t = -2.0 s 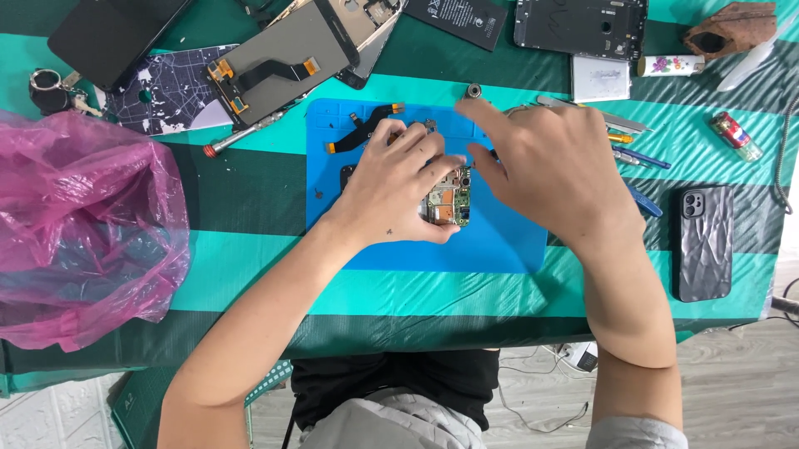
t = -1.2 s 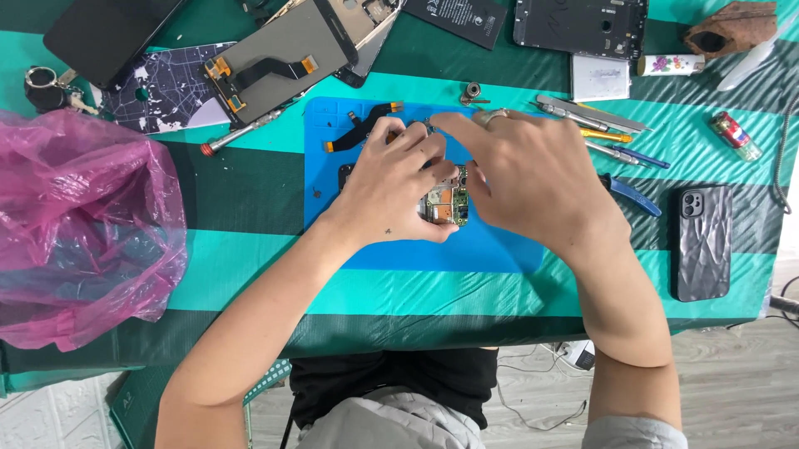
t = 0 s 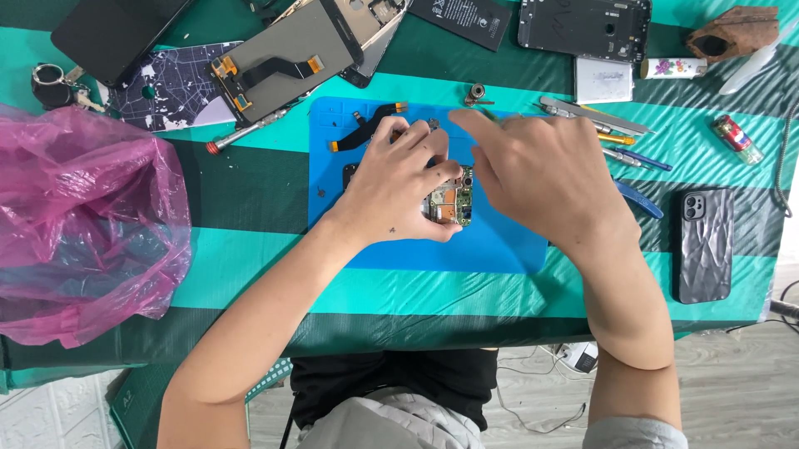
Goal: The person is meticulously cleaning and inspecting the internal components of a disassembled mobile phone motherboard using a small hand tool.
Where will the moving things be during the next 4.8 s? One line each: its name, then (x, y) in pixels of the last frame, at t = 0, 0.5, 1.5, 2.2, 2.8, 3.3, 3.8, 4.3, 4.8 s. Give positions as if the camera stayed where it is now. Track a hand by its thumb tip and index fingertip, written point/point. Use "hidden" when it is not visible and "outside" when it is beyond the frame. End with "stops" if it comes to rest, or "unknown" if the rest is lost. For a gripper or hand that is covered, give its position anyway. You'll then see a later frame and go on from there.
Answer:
black precision screwdriver: hidden hidden (482, 166) (484, 164) (483, 165) (482, 166) (517, 150) (560, 131) (584, 144)
left hand: (460, 226)/(451, 173) (461, 226)/(447, 172) (460, 226)/(452, 171) (460, 225)/(451, 172) (461, 226)/(454, 173) (461, 225)/(450, 172) (462, 227)/(453, 172) (466, 229)/(465, 162) (470, 225)/(468, 173)
right hand: (477, 141)/(456, 112) (476, 153)/(433, 135) (481, 164)/(446, 105) (496, 168)/(441, 121) (480, 152)/(459, 107) (487, 166)/(442, 99) (509, 164)/(427, 137) (576, 129)/(509, 96) (576, 156)/(567, 109)

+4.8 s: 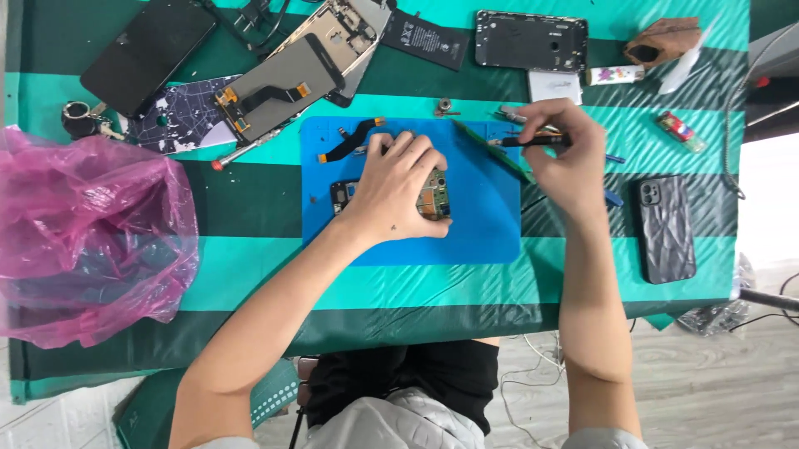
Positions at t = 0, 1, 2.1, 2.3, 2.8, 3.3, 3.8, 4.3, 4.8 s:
disassembled phone chassis with motherboard: (427, 197) (420, 190) (411, 193) (412, 193) (418, 191) (422, 189) stops
black precision screwdriver: (537, 141) (502, 145) (461, 198) (461, 198) (459, 194) (469, 185) (487, 179) (484, 169) (477, 169)
left hand: (447, 220)/(440, 173) (430, 222)/(441, 145) (424, 219)/(435, 156) (423, 219)/(436, 155) (441, 204)/(439, 148) (441, 199)/(431, 149) (441, 202)/(436, 144) (438, 205)/(439, 145) (446, 209)/(444, 144)
right hand: (532, 152)/(518, 112) (492, 153)/(500, 137) (456, 202)/(454, 190) (459, 201)/(456, 189) (456, 199)/(458, 189) (454, 200)/(456, 186) (456, 200)/(455, 192) (450, 183)/(451, 181) (452, 180)/(452, 186)

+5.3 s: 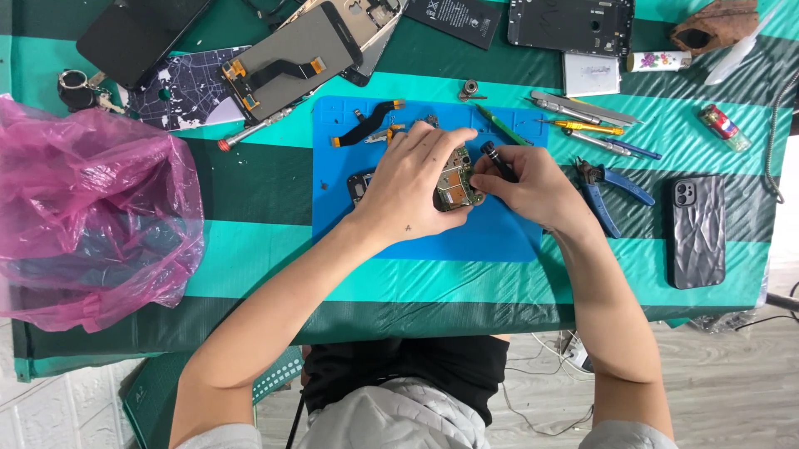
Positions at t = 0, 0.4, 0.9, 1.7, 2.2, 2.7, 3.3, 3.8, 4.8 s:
black precision screwdriver: (499, 162) (503, 166) (492, 170) (490, 168) (554, 116) (511, 142) (503, 141) (505, 140) (492, 144)
left hand: (465, 208)/(478, 132) (458, 213)/(476, 139) (456, 227)/(473, 114) (447, 217)/(470, 135) (443, 224)/(471, 138) (445, 222)/(463, 137) (447, 222)/(464, 142) stops
right hand: (475, 179)/(474, 178) (477, 179)/(478, 187) (467, 223)/(467, 154) (465, 218)/(473, 152) (543, 124)/(535, 106) (481, 149)/(498, 130) (477, 148)/(493, 129) (478, 147)/(495, 126) (474, 150)/(482, 141)

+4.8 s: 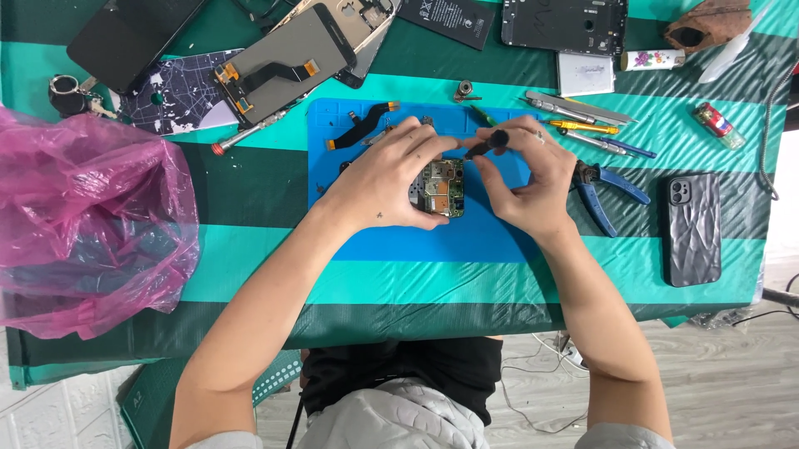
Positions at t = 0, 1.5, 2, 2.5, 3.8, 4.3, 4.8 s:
black precision screwdriver: (488, 145) hidden (474, 151) hidden (475, 149) (489, 146) (595, 112)
left hand: (441, 221)/(457, 147) (446, 225)/(454, 147) (449, 221)/(455, 148) (448, 220)/(444, 154) (449, 218)/(442, 159) (449, 220)/(449, 155) (456, 212)/(450, 148)
right hand: (471, 151)/(479, 142) (470, 132)/(450, 100) (455, 148)/(444, 86) (471, 141)/(462, 100) (437, 145)/(452, 82) (471, 131)/(458, 86) (570, 89)/(573, 47)

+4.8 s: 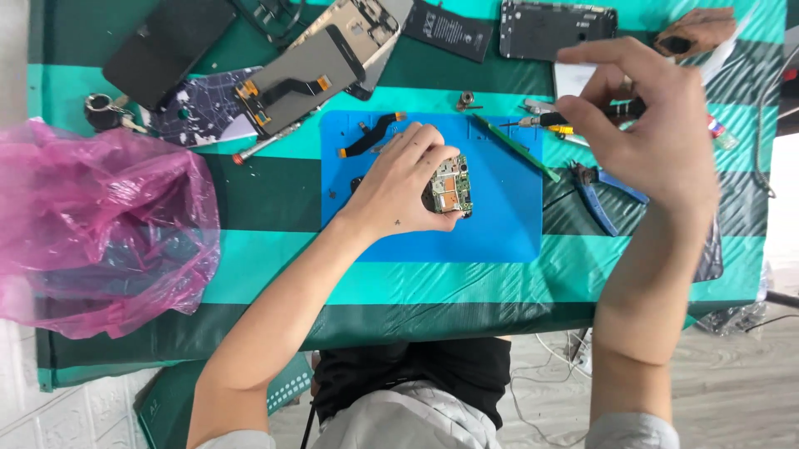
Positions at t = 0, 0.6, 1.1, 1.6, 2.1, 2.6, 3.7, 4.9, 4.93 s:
black precision screwdriver: (587, 116) (521, 145) (507, 159) (501, 162) (507, 157) (545, 97) (610, 70) (584, 115) (581, 118)
left hand: (462, 214)/(454, 155) (463, 179)/(457, 143) (455, 168)/(456, 152) (452, 164)/(456, 155) (447, 164)/(457, 160) (447, 143)/(448, 142) (452, 138)/(445, 136) (424, 117)/(423, 118) (428, 120)/(427, 123)
right hand: (563, 96)/(563, 58) (532, 124)/(527, 112) (513, 138)/(508, 125) (508, 141)/(502, 130) (513, 137)/(508, 127) (565, 92)/(559, 96) (624, 81)/(627, 58) (560, 99)/(550, 101) (557, 100)/(547, 104)

